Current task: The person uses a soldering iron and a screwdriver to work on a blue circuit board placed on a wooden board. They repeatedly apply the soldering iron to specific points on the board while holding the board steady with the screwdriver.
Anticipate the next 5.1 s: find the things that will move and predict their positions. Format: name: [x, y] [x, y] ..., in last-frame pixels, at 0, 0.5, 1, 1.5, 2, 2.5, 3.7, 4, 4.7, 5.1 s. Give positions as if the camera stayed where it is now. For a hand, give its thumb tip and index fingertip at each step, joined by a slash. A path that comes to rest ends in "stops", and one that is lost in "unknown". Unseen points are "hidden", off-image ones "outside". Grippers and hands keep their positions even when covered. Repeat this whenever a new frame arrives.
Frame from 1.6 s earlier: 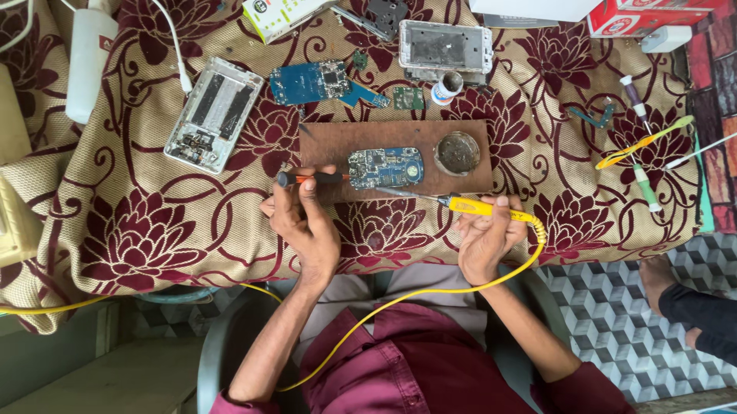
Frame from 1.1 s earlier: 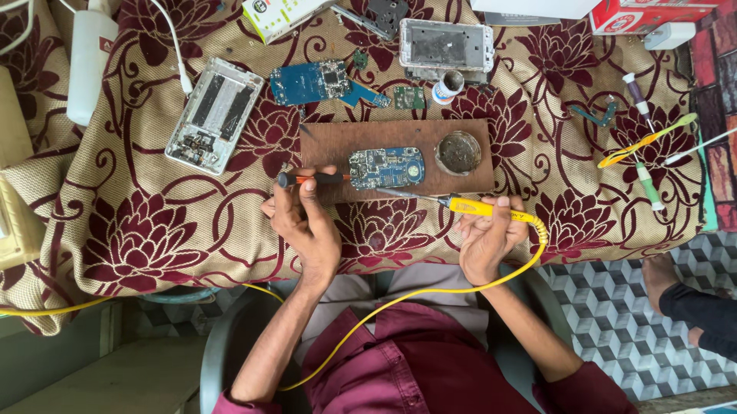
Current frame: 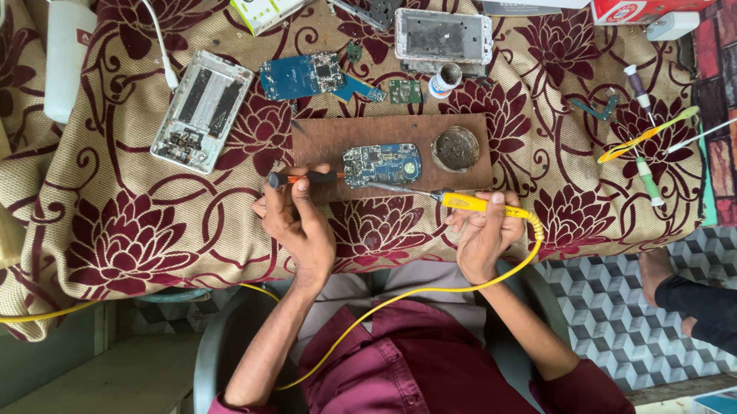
yellow soldering iron: [461, 201] [454, 198] [438, 195] [455, 181] [472, 194] [459, 207] [455, 207] [454, 206] [448, 207] [456, 209]
right hand: [500, 198]/[481, 199] [489, 191]/[485, 202] [452, 180]/[469, 210] [486, 162]/[481, 185] [517, 178]/[491, 190] [498, 204]/[478, 201] [495, 204]/[477, 204] [492, 203]/[475, 202] [483, 206]/[468, 206] [494, 209]/[477, 205]

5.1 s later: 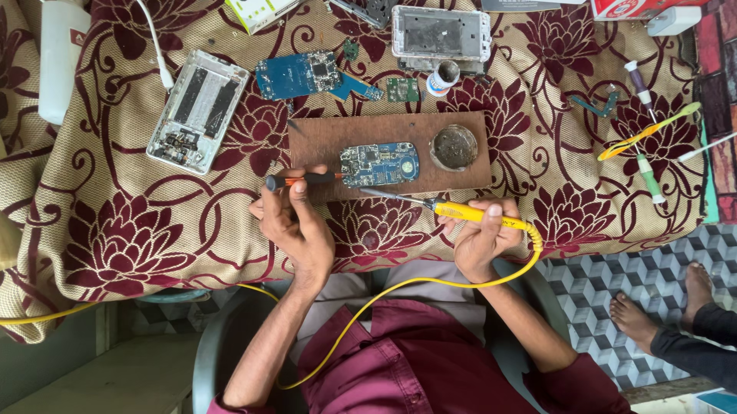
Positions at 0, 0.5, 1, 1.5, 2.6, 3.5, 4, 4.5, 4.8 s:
yellow soldering iron: [455, 210] [455, 209] [457, 208] [452, 209] [448, 205] [456, 207] [454, 208] [461, 204] [497, 199]
left hand: [297, 182]/[305, 175] [290, 188]/[292, 177] [294, 186]/[301, 178] [294, 184]/[299, 174] [298, 183]/[301, 174] [298, 187]/[301, 176] [292, 188]/[294, 175] [286, 189]/[287, 177] [291, 186]/[294, 174]
right hand: [493, 210]/[476, 206] [494, 208]/[477, 205] [496, 205]/[478, 205] [489, 208]/[474, 207] [482, 204]/[470, 206] [492, 206]/[477, 205] [490, 206]/[476, 206] [503, 206]/[484, 201] [547, 200]/[528, 195]

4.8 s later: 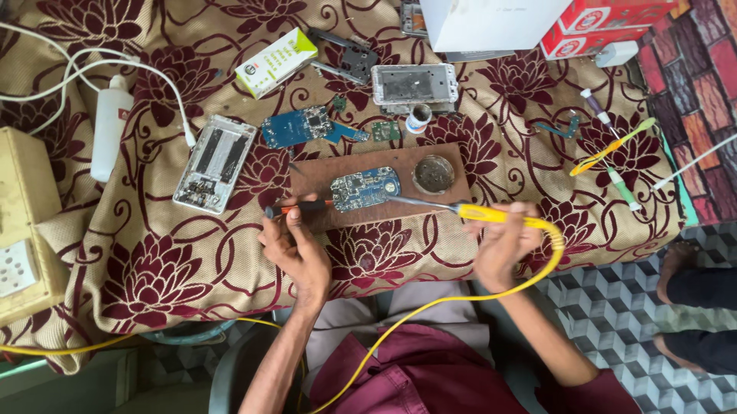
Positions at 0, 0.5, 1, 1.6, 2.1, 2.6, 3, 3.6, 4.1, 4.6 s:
yellow soldering iron: [476, 213] [515, 185] [503, 181] [504, 185] [505, 185] [504, 187] [503, 187] [497, 213] [441, 221] [436, 228]
right hand: [518, 209]/[502, 207] [551, 182]/[535, 187] [542, 171]/[527, 184] [543, 174]/[532, 187] [543, 173]/[529, 189] [542, 175]/[528, 190] [540, 174]/[526, 188] [542, 208]/[516, 205] [480, 218]/[461, 218] [472, 228]/[455, 225]

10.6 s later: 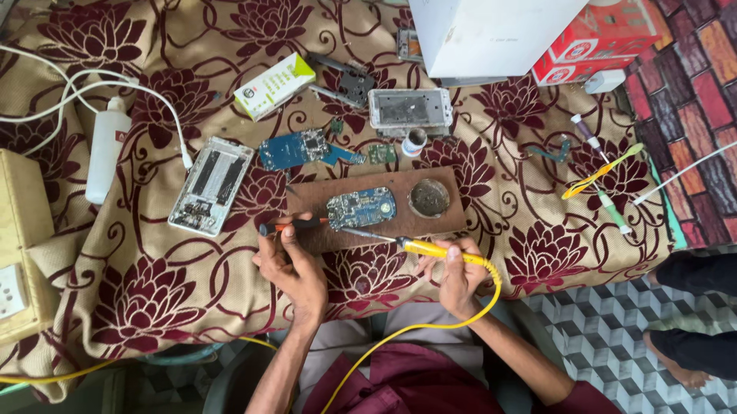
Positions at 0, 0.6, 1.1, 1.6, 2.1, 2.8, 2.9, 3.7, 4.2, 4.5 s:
yellow soldering iron: [421, 247] [421, 249] [467, 232] [478, 244] [422, 222] [415, 236] [416, 236] [422, 228] stops
right hand: [454, 251]/[442, 247] [447, 251]/[441, 251] [517, 260]/[487, 226] [511, 269]/[501, 243] [445, 230]/[437, 218] [436, 238]/[429, 237] [439, 239]/[431, 237] [448, 224]/[433, 226] [446, 222]/[433, 224] [440, 225]/[433, 228]

